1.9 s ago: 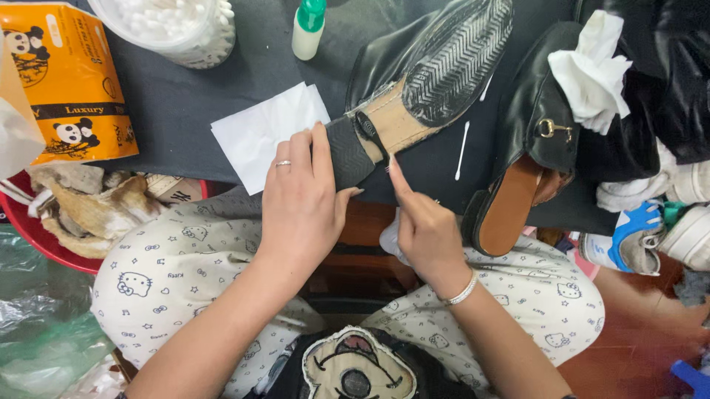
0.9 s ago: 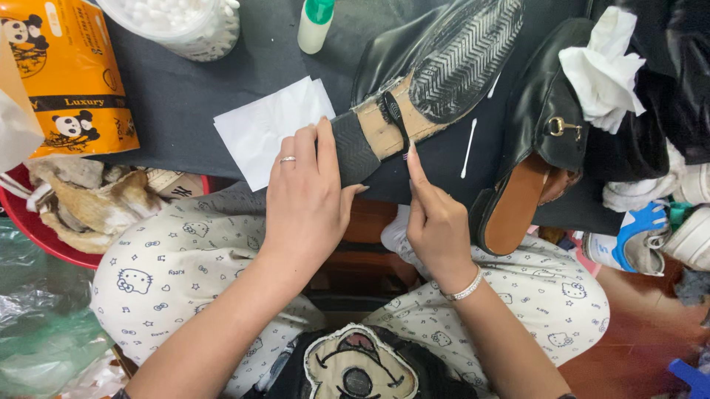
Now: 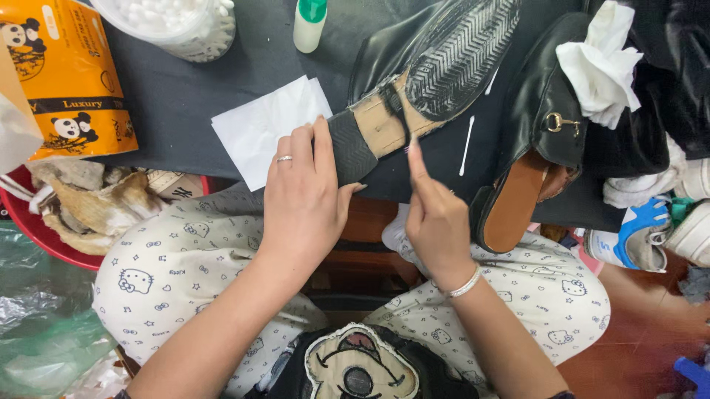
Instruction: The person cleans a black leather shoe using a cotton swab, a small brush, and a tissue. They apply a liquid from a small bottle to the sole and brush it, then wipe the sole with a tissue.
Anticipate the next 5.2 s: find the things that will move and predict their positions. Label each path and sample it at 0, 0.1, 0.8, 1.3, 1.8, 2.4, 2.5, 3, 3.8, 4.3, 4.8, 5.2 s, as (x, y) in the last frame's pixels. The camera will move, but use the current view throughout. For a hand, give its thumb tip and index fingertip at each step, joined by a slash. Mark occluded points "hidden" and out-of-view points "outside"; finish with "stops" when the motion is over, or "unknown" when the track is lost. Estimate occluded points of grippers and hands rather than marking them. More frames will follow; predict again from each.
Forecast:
black leather shoe with tan and black treaded sole: (415, 93) (417, 92) (415, 93) (416, 92) (417, 92) (412, 97) (413, 101) (411, 109) (411, 109) (392, 113) (401, 106) (407, 105)
purple and black toothbrush: (412, 142) (398, 149) (404, 145) (405, 139) (522, 98) (497, 120) (507, 119) (511, 146) (521, 182) stops
white paper tissue: (271, 127) (271, 127) (271, 127) (271, 127) (271, 127) (271, 127) (275, 126) (304, 109) (566, 9) (439, 25) (397, 79) (379, 87)
left hand: (351, 189)/(318, 117) (353, 189)/(321, 116) (353, 188)/(321, 115) (351, 189)/(321, 117) (349, 188)/(317, 120) (356, 201)/(319, 132) (337, 169)/(313, 127) (289, 156)/(273, 131) (278, 149)/(298, 137) (348, 203)/(308, 135) (346, 212)/(322, 144) (348, 213)/(331, 146)
right hand: (418, 188)/(413, 140) (409, 198)/(401, 148) (419, 191)/(411, 146) (413, 196)/(406, 148) (499, 154)/(516, 109) (477, 151)/(495, 103) (477, 155)/(493, 107) (481, 163)/(485, 124) (532, 25)/outside (421, 76)/(403, 35) (389, 131)/(365, 102) (402, 88)/(390, 99)

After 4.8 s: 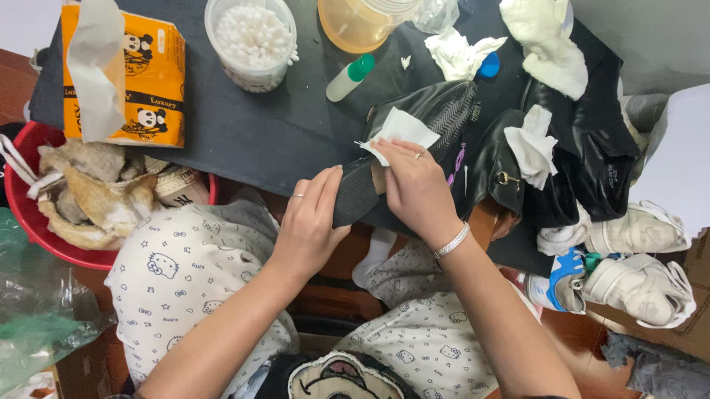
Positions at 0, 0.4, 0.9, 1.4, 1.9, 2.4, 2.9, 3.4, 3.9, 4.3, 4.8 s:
black leather shoe with tan and black treaded sole: (404, 150) (409, 149) (423, 149) (425, 151) (433, 147) (424, 147) (413, 152) (414, 150) (414, 148) (410, 148) (414, 153)
white paper tissue: (399, 133) (382, 138) (464, 173) (471, 191) (478, 212) (464, 187) (417, 166) (395, 136) (386, 157) (398, 202) (425, 205)
left hand: (342, 230)/(338, 169) (344, 231)/(346, 171) (327, 213)/(349, 165) (313, 207)/(343, 152) (321, 195)/(356, 141) (326, 202)/(350, 141) (321, 208)/(334, 147) stops
right hand: (389, 168)/(375, 145) (400, 140)/(389, 147) (504, 169)/(484, 158) (511, 192)/(489, 171) (507, 198)/(504, 171) (480, 200)/(471, 162) (445, 179)/(434, 169) (406, 168)/(414, 122) (389, 192)/(396, 157) (427, 233)/(429, 182) (443, 225)/(446, 185)

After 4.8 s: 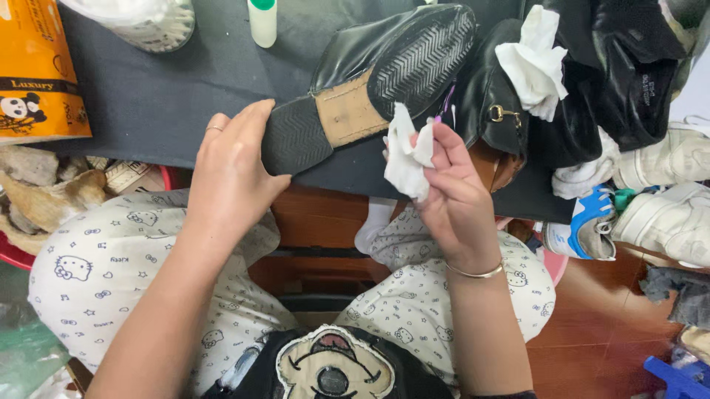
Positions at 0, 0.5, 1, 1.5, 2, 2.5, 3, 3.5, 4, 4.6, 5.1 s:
white paper tissue: (407, 153) (443, 123) (429, 112) (388, 112) (351, 88) (335, 104) (368, 162) (390, 83) (353, 133) (356, 104) (416, 60)
left hand: (283, 178)/(269, 102) (288, 183)/(269, 108) (300, 184)/(275, 94) stops
right hand: (429, 174)/(428, 123) (461, 142)/(480, 103) (402, 143)/(431, 97) (372, 157)/(371, 110) (363, 101)/(369, 48) (353, 133)/(331, 83) (396, 168)/(401, 111) (403, 133)/(397, 87) (384, 158)/(380, 118) (365, 157)/(349, 105) (425, 104)/(452, 61)

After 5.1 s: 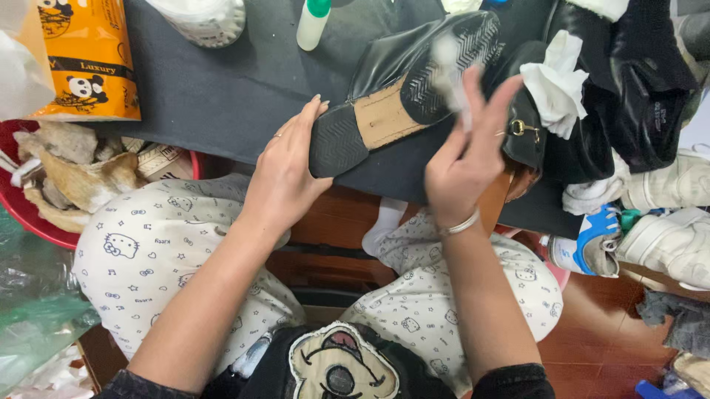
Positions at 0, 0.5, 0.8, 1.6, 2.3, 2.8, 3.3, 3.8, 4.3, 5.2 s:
black leather shoe with tan and black treaded sole: (402, 93) (403, 96) (404, 103) (406, 128) (406, 128) (406, 128) (406, 128) (405, 123) (361, 139) (367, 135)
white paper tissue: (449, 75) (418, 112) (437, 141) (547, 54) (520, 46) stops
white paper tissue: (22, 64) (22, 64) (22, 64) (22, 64) outside (446, 184) (434, 182) (506, 108) (475, 95) (388, 124)
left hand: (327, 180)/(317, 99) (329, 182)/(316, 96) (321, 188)/(307, 99) (246, 124)/(226, 91) outside (421, 233)/(438, 207) (416, 231)/(425, 164) (352, 204)/(349, 117) (280, 201)/(267, 92) (286, 195)/(276, 93)
right hand: (454, 115)/(486, 78) (430, 162)/(431, 107) (457, 173)/(460, 116) (603, 129)/(604, 85) (525, 175)/(519, 118) (461, 189)/(456, 151) (425, 201)/(421, 188) (504, 125)/(538, 101) (472, 130)/(484, 104) (390, 159)/(383, 133)

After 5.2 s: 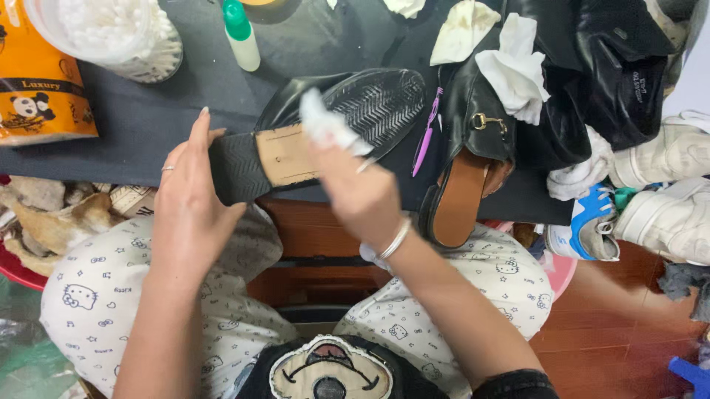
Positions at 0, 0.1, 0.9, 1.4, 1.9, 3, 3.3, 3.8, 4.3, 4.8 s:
black leather shoe with tan and black treaded sole: (315, 137) (318, 136) (317, 134) (307, 132) (321, 120) (318, 121) (322, 118) (320, 108) (336, 95) (342, 99)
purple and black toothbrush: (428, 131) (428, 131) (428, 131) (428, 131) (428, 131) (428, 131) (428, 131) (412, 113) (344, 209) (334, 193)
white paper tissue: (331, 124) (321, 126) (413, 78) (369, 114) (350, 131) (301, 147) (387, 37) (383, 45) stops
left hand: (241, 206)/(203, 109) (244, 206)/(201, 109) (244, 199)/(202, 120) (255, 197)/(184, 124) (282, 203)/(197, 144) (268, 198)/(218, 155) (273, 205)/(224, 159) (282, 198)/(227, 157) (308, 187)/(256, 141) (312, 186)/(262, 135)
right hand: (337, 159)/(322, 134) (345, 155)/(327, 134) (434, 111)/(441, 84) (403, 142)/(401, 97) (392, 136)/(405, 101) (372, 139)/(352, 128) (425, 114)/(431, 68) (399, 132)/(431, 81) (358, 220)/(352, 227) (337, 205)/(338, 220)

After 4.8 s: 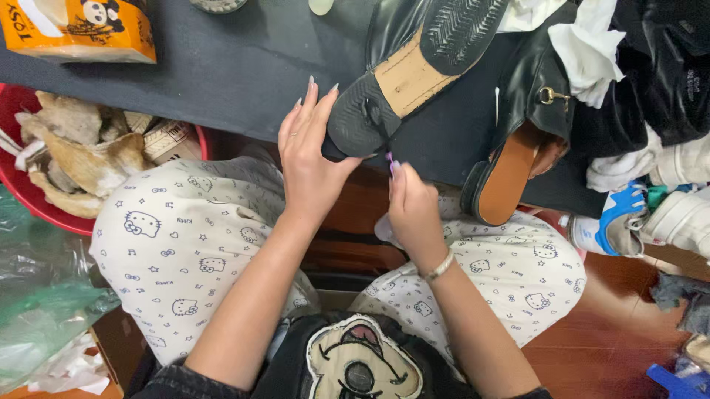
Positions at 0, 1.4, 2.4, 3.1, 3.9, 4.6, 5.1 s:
black leather shoe with tan and black treaded sole: (413, 64) (418, 52) (425, 45) (420, 45) (414, 59) stops
purple and black toothbrush: (390, 160) outside outside (403, 166) (388, 157) (389, 151) (398, 120)
left hand: (368, 150)/(332, 89) (368, 141)/(336, 79) (369, 138)/(337, 70) (368, 137)/(332, 72) (365, 137)/(324, 71) (367, 143)/(336, 83) (366, 146)/(339, 87)
right hand: (388, 174)/(385, 190) outside outside (414, 193)/(412, 160) (406, 180)/(390, 146) (406, 183)/(393, 145) (406, 180)/(397, 138)

